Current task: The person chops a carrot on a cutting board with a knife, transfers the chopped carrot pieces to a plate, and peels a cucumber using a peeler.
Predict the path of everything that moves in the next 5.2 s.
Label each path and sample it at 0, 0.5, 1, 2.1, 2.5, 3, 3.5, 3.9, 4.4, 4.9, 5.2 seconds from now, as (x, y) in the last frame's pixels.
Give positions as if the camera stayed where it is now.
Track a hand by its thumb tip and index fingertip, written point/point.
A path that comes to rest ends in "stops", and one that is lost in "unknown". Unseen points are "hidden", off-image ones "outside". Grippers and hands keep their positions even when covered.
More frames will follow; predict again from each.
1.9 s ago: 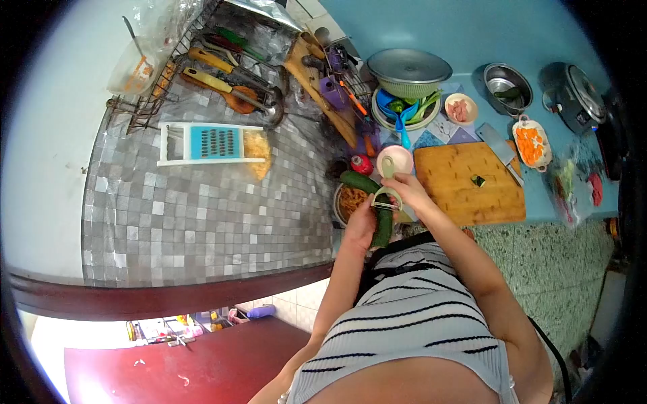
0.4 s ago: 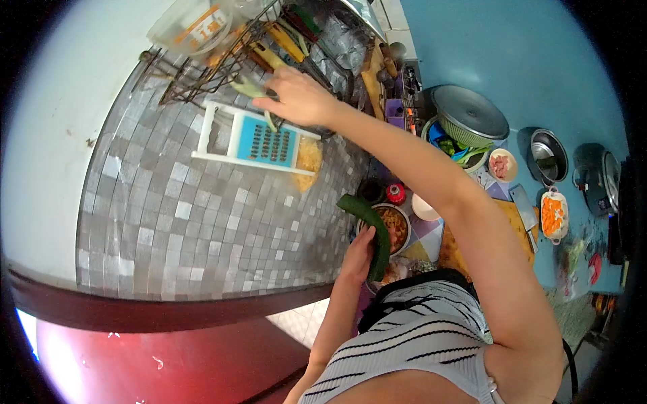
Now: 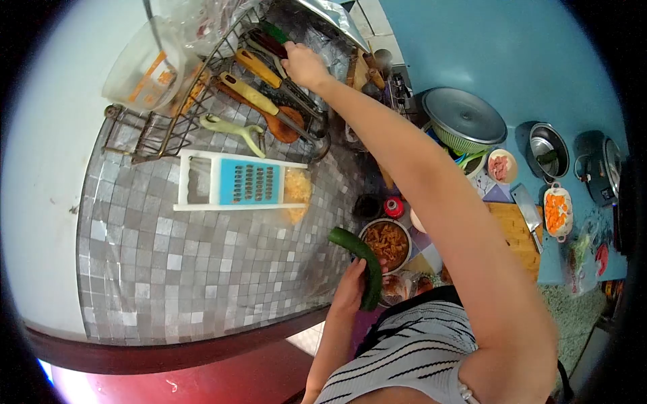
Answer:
pale green peeler: hidden (269, 52) (269, 52) (267, 50) (306, 58) (490, 228) (514, 244) (514, 242) (513, 242) (504, 265) (517, 253)
cucumber: (368, 258) (367, 257) (364, 250) (342, 197) (356, 210) (465, 248) (495, 248) (499, 249) (499, 247) (488, 235) (485, 229)
utensil with dark red handle: (271, 44) (286, 30) (284, 39) (275, 31) hidden hidden hidden hidden hidden hidden hidden
left hand: (365, 259)/(376, 256) (364, 255)/(373, 253) (360, 251)/(370, 244) (336, 201)/(344, 187) (347, 209)/(362, 197) (460, 229)/(471, 240) (489, 229)/(497, 236) (493, 231)/(502, 236) (493, 230)/(505, 235) (493, 227)/(468, 223) (485, 244)/(472, 231)
right hand: (284, 63)/(291, 52) (293, 50)/(300, 44) (294, 55)/(300, 49) (274, 56)/(278, 47) (298, 57)/(310, 60) (493, 214)/(491, 224) (520, 229)/(512, 238) (517, 229)/(511, 236) (516, 227)/(512, 237) (505, 248)/(503, 254) (514, 254)/(516, 256)

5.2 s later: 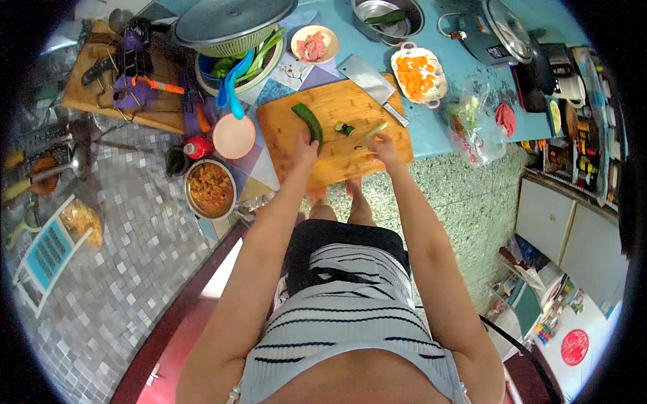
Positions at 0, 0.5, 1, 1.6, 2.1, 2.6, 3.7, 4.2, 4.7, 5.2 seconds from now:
pale green peeler: (370, 135) (357, 129) stops
pineapple-pattern plate: hidden hidden (611, 141) (611, 141) (611, 141) (610, 140) hidden (612, 135) (581, 156) (524, 170)
left hand: (317, 140)/(297, 130) (403, 137)/(397, 126) (560, 197)/(559, 189) (595, 160)/(594, 158) (615, 146)/(614, 142) (611, 136)/(610, 130) unknown
right hand: (365, 139)/(371, 138) (415, 150)/(416, 136) (561, 192)/(559, 181) (602, 163)/(599, 156) unknown

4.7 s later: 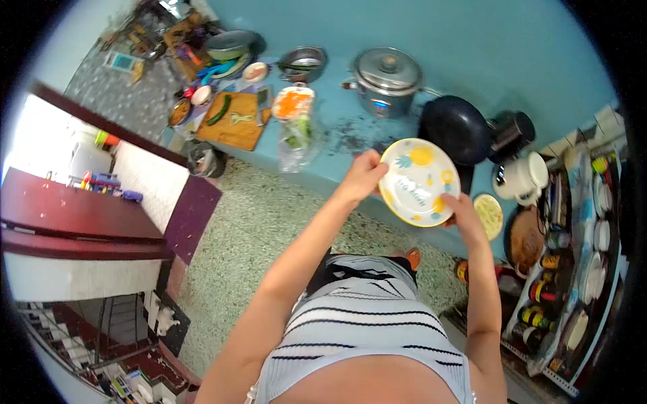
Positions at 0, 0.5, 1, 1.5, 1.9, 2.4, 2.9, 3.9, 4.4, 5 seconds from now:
pale green peeler: (241, 118) (241, 118) (241, 118) (241, 118) (241, 118) (241, 118) (236, 115) (193, 89) (226, 97) (211, 86)
cucumber: (221, 110) (221, 110) (221, 110) (221, 110) (221, 110) (221, 110) (217, 104) (211, 102) (221, 106) (223, 108)
pineapple-pattern plate: (419, 182) (277, 149) (247, 103) (249, 101) (251, 102) (261, 84) stops
small bowl of raw meat: (255, 72) (255, 72) (255, 72) (255, 72) (258, 69) (263, 58) (263, 58) hidden hidden hidden
left hand: (389, 165)/(384, 168) (246, 146)/(252, 148) (202, 121)/(206, 124) (226, 91)/(229, 94) (256, 76)/(260, 78) (226, 96)/(225, 94) (219, 101)/(223, 105) (213, 98)/(215, 104) (222, 110)/(225, 106) (215, 119)/(215, 112)
right hand: (445, 193)/(440, 200) (292, 148)/(295, 157) (248, 105)/(248, 109) (245, 104)/(247, 106) (247, 104)/(249, 107) (250, 95)/(254, 97) (245, 122)/(246, 117) (213, 94)/(210, 100) (246, 115)/(254, 116) (250, 110)/(257, 103)

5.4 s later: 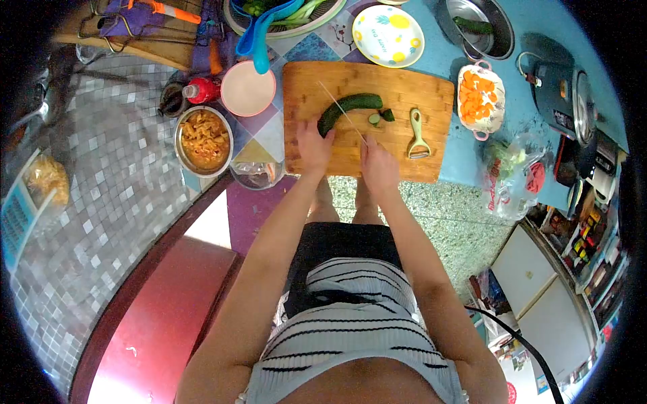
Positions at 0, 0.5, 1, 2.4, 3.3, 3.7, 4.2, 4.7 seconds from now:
pale green peeler: (418, 136) (418, 136) (418, 136) (409, 129) (397, 146) (400, 122) (397, 121) (390, 126)
cucumber: (342, 105) (323, 125) (345, 122) (344, 130) (364, 133) (366, 154) (361, 130) (363, 132)
steel cleaver: (343, 112) (407, 106) (437, 98) stops
bunch of cucumber peel strips: hidden hidden hidden hidden hidden (388, 141) (395, 128) (389, 128)
left hand: (332, 132)/(320, 115) (330, 129)/(320, 119) (348, 130)/(345, 105) (343, 116)/(353, 120) (362, 121)/(365, 121) (370, 137)/(377, 142) (359, 116)/(368, 120) (358, 118)/(364, 120)
right hand: (364, 149)/(368, 142) (414, 139)/(419, 128) (431, 132)/(440, 122) (400, 117)/(405, 119) (387, 121)/(386, 128) (392, 102)/(399, 110) (397, 104)/(395, 110) (383, 107)/(389, 112)

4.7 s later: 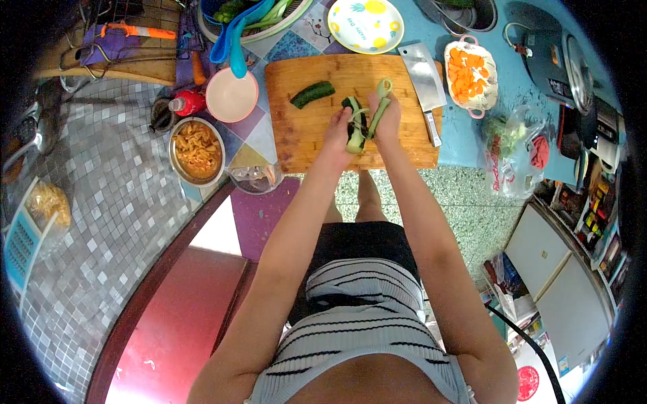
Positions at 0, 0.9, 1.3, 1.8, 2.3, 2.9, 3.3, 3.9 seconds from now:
pale green peeler: (369, 111) (365, 114) (363, 111) (369, 99) (373, 102) (359, 108) (377, 89) (361, 112)
cucumber: (355, 124) (347, 115) (346, 115) (351, 130) (343, 118) (342, 115) (346, 131) (343, 116)
bunch of cucumber peel strips: (378, 116) (381, 125) (380, 123) (384, 111) (384, 116) (374, 120) (386, 101) (373, 118)
left hand: (344, 109)/(351, 111) (332, 100)/(339, 101) (331, 99)/(337, 101) (343, 108)/(349, 109) (334, 101)/(349, 105) (333, 99)/(342, 99) (337, 110)/(353, 116) (334, 98)/(345, 98)
right hand: (369, 96)/(376, 100) (368, 95)/(370, 104) (367, 93)/(370, 102) (368, 83)/(369, 87) (373, 83)/(373, 92) (360, 90)/(360, 98) (370, 75)/(374, 81) (365, 95)/(362, 96)

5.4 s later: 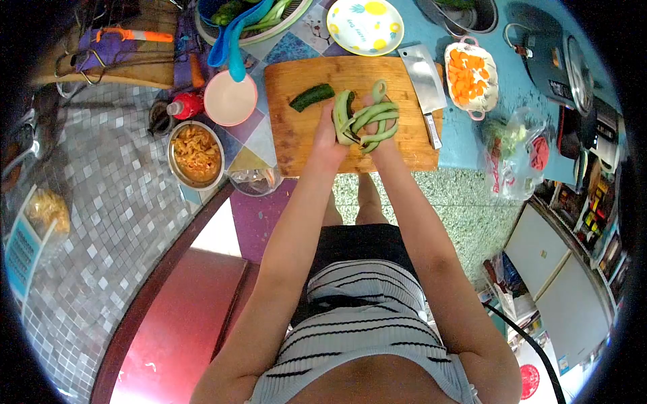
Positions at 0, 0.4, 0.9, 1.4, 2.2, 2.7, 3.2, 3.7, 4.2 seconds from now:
pale green peeler: (364, 113) (376, 98) (372, 108) (365, 111) (383, 100) (363, 122) (371, 107) (380, 101) (390, 96)
cucumber: (343, 116) (348, 132) (339, 122) (344, 119) (343, 136) (342, 119) (349, 139) hidden hidden
bunch of cucumber peel strips: (376, 120) (384, 104) (387, 113) (378, 117) (390, 98) (379, 122) (379, 109) (387, 112) (395, 114)
left hand: (333, 99)/(346, 98) (338, 110)/(353, 113) (329, 106)/(343, 106) (334, 102)/(349, 98) (332, 115)/(347, 120) (330, 101)/(346, 100) (344, 111)/(357, 113) (329, 107)/(341, 110) (338, 98)/(349, 99)
right hand: (361, 97)/(361, 103) (370, 87)/(368, 86) (375, 89)/(373, 92) (360, 96)/(361, 102) (379, 80)/(378, 82) (363, 103)/(365, 107) (364, 92)/(368, 95) (373, 86)/(374, 88) (372, 93)/(367, 101)

